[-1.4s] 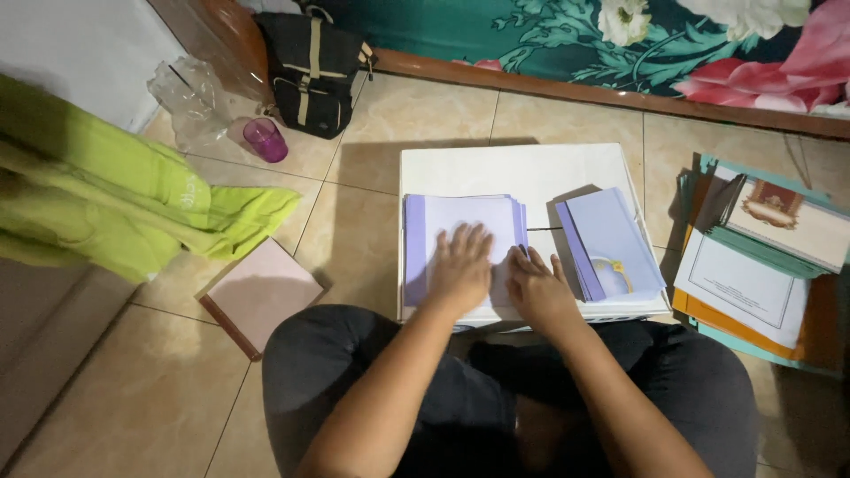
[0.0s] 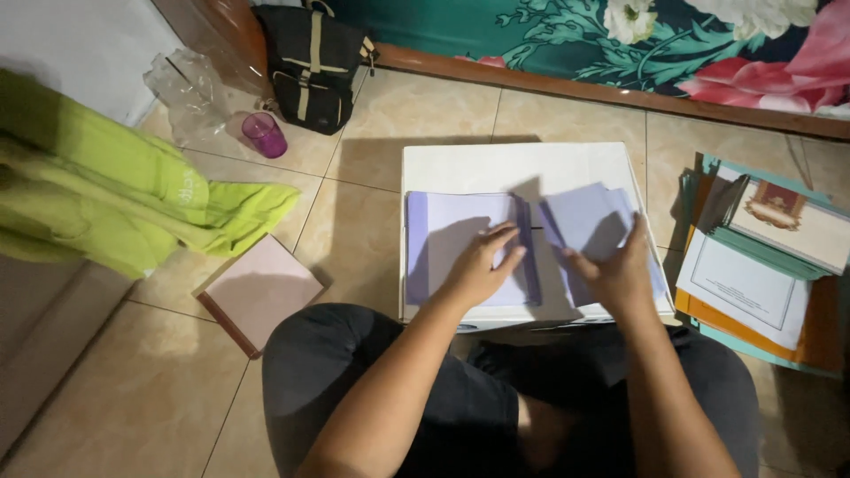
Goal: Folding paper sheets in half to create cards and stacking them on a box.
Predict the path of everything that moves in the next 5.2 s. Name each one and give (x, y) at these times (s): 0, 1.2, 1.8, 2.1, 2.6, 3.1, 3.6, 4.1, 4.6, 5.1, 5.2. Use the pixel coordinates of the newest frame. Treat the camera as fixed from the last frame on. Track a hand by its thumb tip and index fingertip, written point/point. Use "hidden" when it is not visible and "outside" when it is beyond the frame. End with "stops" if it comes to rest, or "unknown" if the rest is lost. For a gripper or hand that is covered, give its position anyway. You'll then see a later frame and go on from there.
lavender card with ring print: (588, 235) (460, 244) (466, 244) (459, 246) (460, 244) (460, 244) (460, 244) (460, 244) hidden hidden hidden
lavender card with ring print: hidden (612, 240) (612, 240) (612, 240) (608, 237) (609, 237) (608, 234) (506, 242) (475, 243) (465, 249) (465, 249)
left hand: (518, 252)/(519, 234) (486, 253)/(480, 225) (491, 293)/(486, 260) (479, 227)/(471, 199) (489, 271)/(479, 238) (477, 264)/(483, 241) (477, 259)/(480, 244) (506, 237)/(493, 260) (428, 233)/(412, 205) (494, 264)/(499, 238) (491, 258)/(495, 234)
right hand: (564, 256)/(636, 215) (515, 278)/(509, 264) (515, 277)/(514, 267) (511, 279)/(512, 269) (592, 259)/(618, 229) (592, 263)/(642, 225) (595, 258)/(643, 225) (522, 248)/(532, 237) (521, 265)/(530, 238) (517, 273)/(527, 245) (517, 272)/(527, 247)

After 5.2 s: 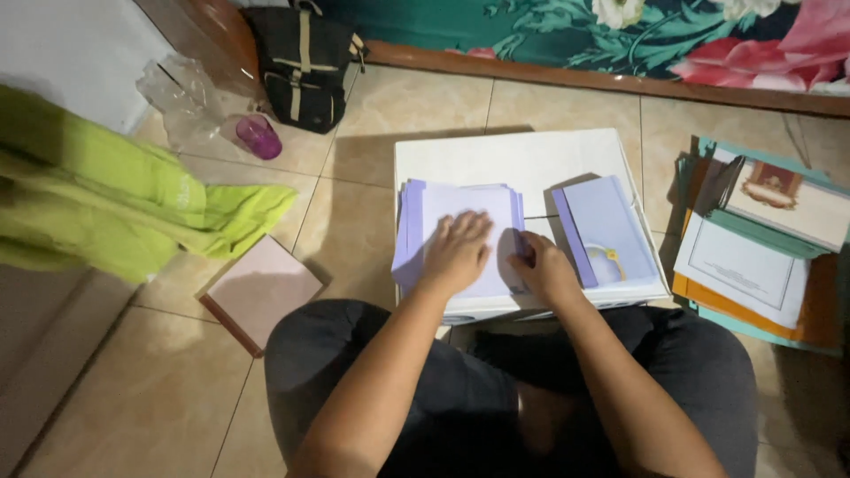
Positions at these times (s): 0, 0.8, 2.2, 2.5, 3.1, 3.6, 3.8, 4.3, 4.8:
stack of lavender sheets: (461, 243) (461, 243) (461, 243) (463, 236) (452, 235) (509, 204) (503, 211) (499, 216) (500, 202)
lavender card with ring print: (603, 232) (602, 217) (457, 239) hidden hidden hidden hidden hidden hidden
left hand: (487, 249)/(490, 224) (484, 239)/(489, 222) (474, 251)/(476, 222) (435, 218)/(394, 200) (410, 224)/(379, 213) (452, 213)/(441, 207) (458, 219)/(437, 187) (469, 212)/(452, 189) (447, 209)/(429, 192)
right hand: (513, 262)/(522, 237) (595, 236)/(645, 192) (504, 268)/(500, 250) (511, 261)/(515, 231) (495, 260)/(512, 227) (524, 238)/(541, 226) (537, 240)/(546, 219) (546, 225)/(556, 182) (538, 221)/(545, 204)

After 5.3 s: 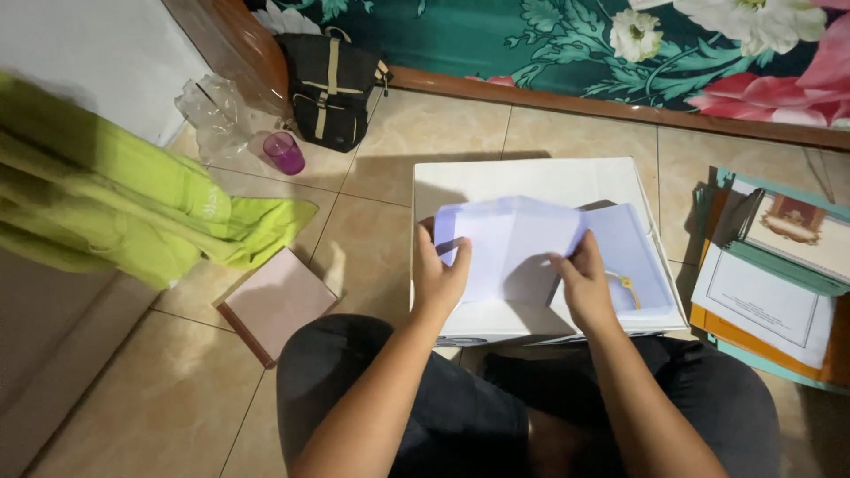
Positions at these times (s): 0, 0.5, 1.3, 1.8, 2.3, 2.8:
stack of lavender sheets: (511, 250) (513, 245) (528, 249) (537, 254) (532, 272) (525, 250)
left hand: (472, 240)/(443, 224) (495, 244)/(445, 206) (502, 247)/(480, 224) (503, 249)/(489, 237) (498, 254)/(486, 251) (484, 246)/(464, 243)
right hand: (550, 258)/(563, 227) (549, 271)/(570, 226) (561, 260)/(566, 234) (561, 261)/(562, 256) (582, 265)/(580, 249) (555, 290)/(558, 283)

